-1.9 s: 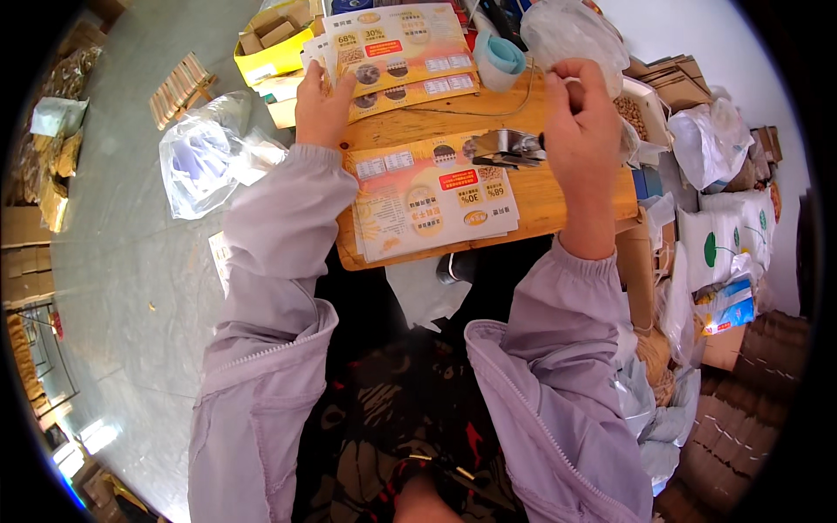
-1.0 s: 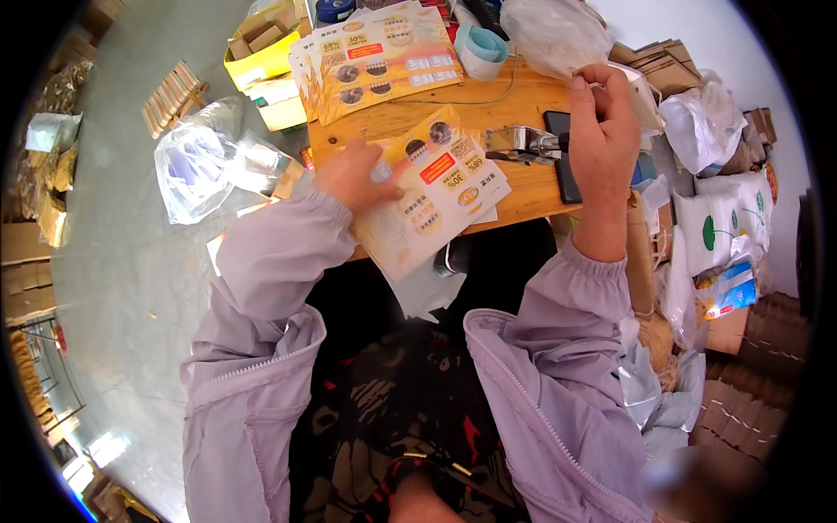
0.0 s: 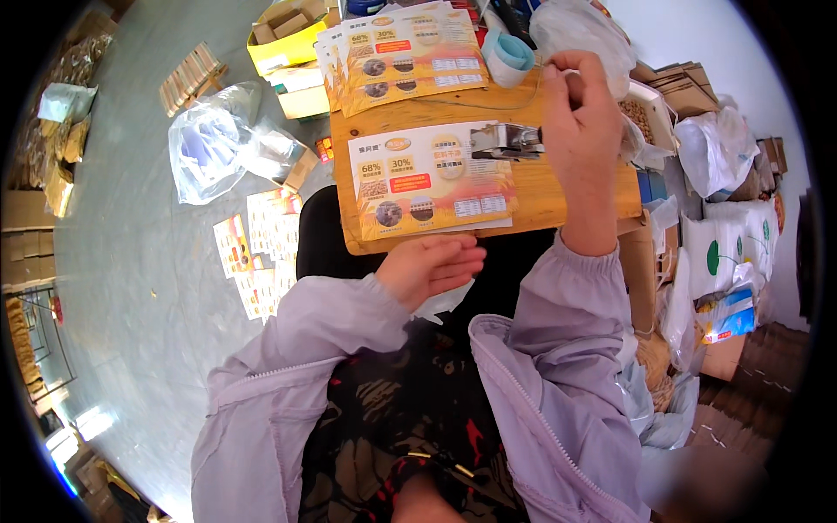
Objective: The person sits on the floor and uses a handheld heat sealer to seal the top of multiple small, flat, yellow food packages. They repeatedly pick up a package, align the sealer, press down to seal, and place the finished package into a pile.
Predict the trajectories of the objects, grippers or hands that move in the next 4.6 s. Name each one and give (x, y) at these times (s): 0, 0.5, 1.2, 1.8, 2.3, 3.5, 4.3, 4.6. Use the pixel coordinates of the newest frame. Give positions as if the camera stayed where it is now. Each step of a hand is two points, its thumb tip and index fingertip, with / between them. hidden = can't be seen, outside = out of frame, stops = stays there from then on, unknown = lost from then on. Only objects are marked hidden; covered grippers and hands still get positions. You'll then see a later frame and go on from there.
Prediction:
metal hand stamp with black handle: (509, 141) (417, 132) (447, 121) (519, 120) (429, 129) (513, 122) (486, 123) (454, 121)
yellow printed food label card: (430, 180) (430, 180) (422, 181) (384, 38) (402, 45) stops
yellow printed food label card: hidden hidden hidden (430, 180) (430, 180) (392, 177) (412, 182) (427, 180)
left hand: (452, 242)/(464, 236) (403, 224)/(408, 194) (376, 216)/(333, 175) (330, 68)/(330, 64) (396, 221)/(402, 198) (317, 197)/(313, 181) (388, 219)/(352, 160) (413, 219)/(372, 163)
right hand: (549, 71)/(553, 69) (420, 62)/(423, 57) (464, 48)/(469, 39) (558, 54)/(565, 46) (442, 55)/(445, 46) (559, 63)/(568, 47) (524, 60)/(528, 45) (482, 50)/(485, 37)

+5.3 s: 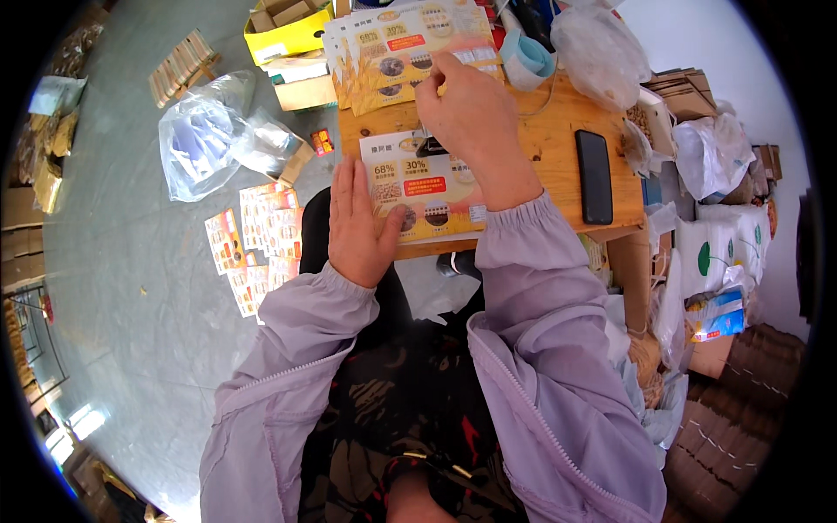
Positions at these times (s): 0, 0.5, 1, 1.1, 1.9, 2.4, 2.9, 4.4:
metal hand stamp with black handle: (432, 141) (496, 124) (550, 164) (534, 158) (440, 133) (465, 134) (555, 148) (462, 129)
yellow printed food label card: (435, 186) (429, 188) (402, 43) (410, 45) (422, 58) (422, 58) (422, 58) hidden
yellow printed food label card: hidden hidden (443, 184) (443, 184) (443, 184) (433, 187) (417, 107) (416, 57)
left hand: (401, 212)/(360, 163) (372, 212)/(342, 173) (331, 70)/(319, 64) (343, 62)/(324, 51) (412, 239)/(429, 215) (381, 219)/(347, 176) (327, 130)/(325, 124) (401, 217)/(378, 169)
right hand: (432, 78)/(438, 77) (548, 52)/(550, 70) (602, 101)/(599, 120) (578, 91)/(578, 110) (432, 66)/(443, 74) (483, 62)/(486, 62) (601, 88)/(607, 91) (471, 56)/(479, 54)

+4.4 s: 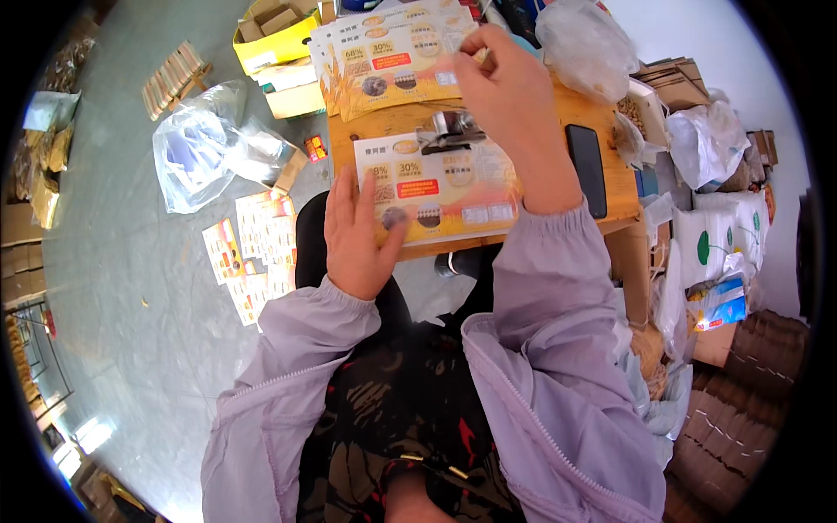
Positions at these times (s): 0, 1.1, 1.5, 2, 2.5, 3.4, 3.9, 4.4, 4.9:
metal hand stamp with black handle: (452, 131) (571, 159) (520, 143) (442, 131) (432, 135) (537, 158) (529, 158) (431, 137) (428, 138)
yellow printed food label card: (437, 187) (399, 73) (401, 53) (332, 72) stops
yellow printed food label card: hidden (437, 187) (437, 187) (437, 187) (437, 187) (386, 175) (421, 55) (415, 59) (415, 59)
left hand: (396, 220)/(371, 174) (306, 92)/(301, 50) (334, 77)/(316, 51) (409, 244)/(421, 223) (405, 233)/(407, 204) (308, 206)/(311, 198) (349, 93)/(323, 65) (423, 244)/(435, 220) (407, 226)/(397, 188)
right hand: (459, 58)/(467, 55) (619, 102)/(620, 107) (552, 80)/(556, 84) (448, 60)/(456, 64) (429, 74)/(436, 79) (587, 98)/(585, 108) (569, 95)/(569, 104) (443, 62)/(447, 67) (427, 72)/(433, 73)

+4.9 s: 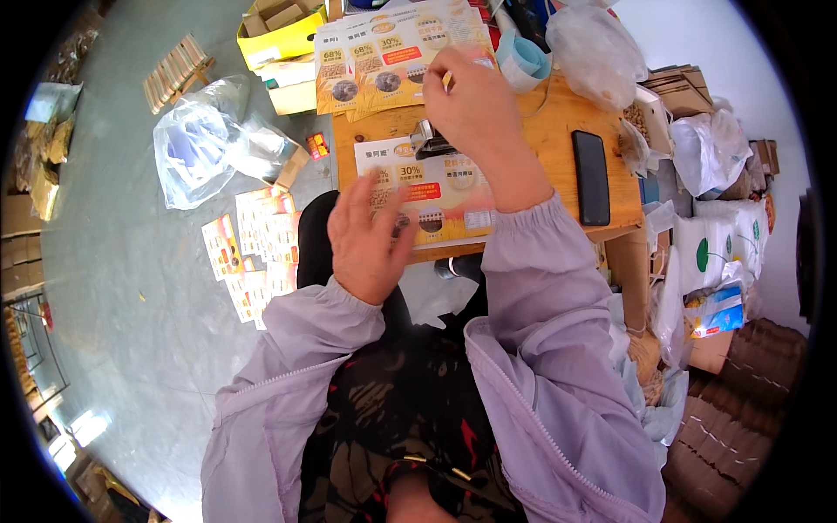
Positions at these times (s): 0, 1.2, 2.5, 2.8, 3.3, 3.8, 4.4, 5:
metal hand stamp with black handle: (433, 139) (589, 162) (540, 152) (503, 143) (438, 141) (426, 145) (486, 136) (564, 159)
yellow printed food label card: (437, 191) (421, 169) (396, 25) stops
yellow printed food label card: hidden hidden (432, 204) (434, 190) (433, 191) (433, 191) (413, 203) (414, 176)
left hand: (409, 227)/(399, 189) (328, 164)/(330, 158) (370, 228)/(353, 186) (429, 250)/(435, 216) (434, 247)/(450, 217) (435, 251)/(450, 221) (365, 238)/(331, 192) (342, 204)/(345, 193)
right hand: (433, 71)/(439, 72) (628, 140)/(644, 167) (566, 131)/(588, 137) (519, 115)/(543, 119) (442, 111)/(457, 105) (414, 98)/(437, 100) (518, 74)/(523, 79) (631, 119)/(624, 125)

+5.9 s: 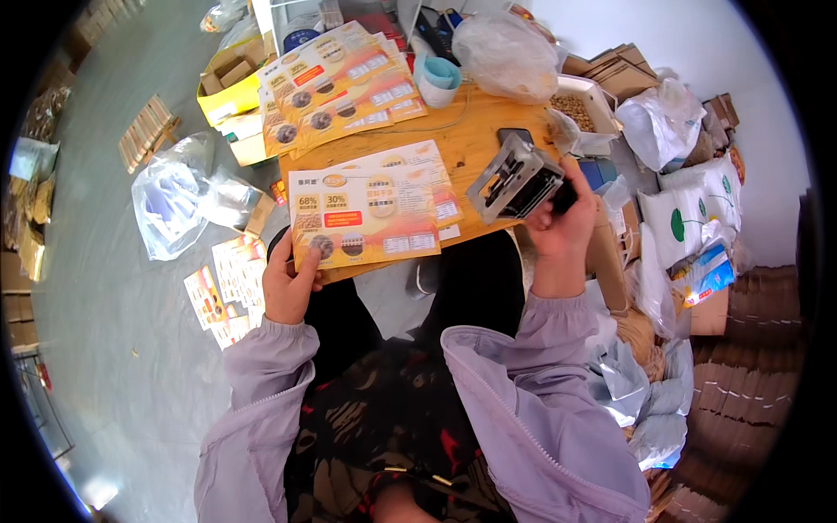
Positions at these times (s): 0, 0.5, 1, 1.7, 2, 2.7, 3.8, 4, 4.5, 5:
metal hand stamp with black handle: (519, 180) (538, 202) (540, 203) (562, 204) (520, 196) (469, 185) (494, 171) (438, 182) (390, 188) (405, 166)
yellow printed food label card: (364, 214) (364, 211) (365, 211) (362, 161) stops
white paper sheet: hidden hidden hidden (418, 222) (430, 210) (447, 211) (415, 212) (387, 220) stops
left hand: (315, 251)/(299, 228) (318, 251)/(311, 234) (320, 255)/(303, 229) (344, 221)/(355, 201) (358, 205)/(380, 192) (381, 208)/(408, 195) (338, 212)/(368, 199) (305, 210)/(338, 202) (316, 210)/(347, 202) (315, 210)/(346, 202)
right hand: (566, 161)/(555, 176) (570, 187)/(559, 201) (581, 196)/(571, 210) (605, 208)/(594, 217) (589, 170)/(572, 186) (477, 147)/(482, 150) (524, 129)/(525, 136) (454, 134)/(461, 140) (391, 155)/(398, 160) (406, 111)/(415, 113)

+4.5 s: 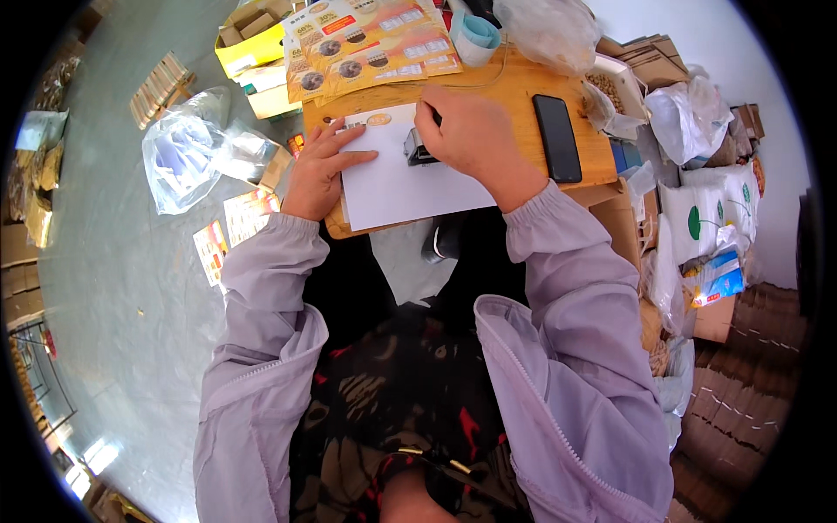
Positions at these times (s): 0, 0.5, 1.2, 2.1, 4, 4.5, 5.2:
metal hand stamp with black handle: (421, 143) (441, 119) (488, 117) (494, 115) (400, 119) (405, 119) (397, 130)
yellow printed food label card: (378, 119) (378, 119) (378, 119) (407, 154) stops
white paper sheet: (412, 180) (415, 174) (422, 177) (447, 201) stops
left hand: (338, 163)/(372, 156) (337, 162)/(371, 155) (337, 171)/(368, 159) (356, 193)/(329, 149) unknown
right hand: (424, 109)/(431, 115) (447, 62)/(454, 67) (527, 69)/(525, 78) (532, 62)/(530, 70) (396, 68)/(407, 72) (353, 70)/(374, 39) (355, 89)/(366, 69)

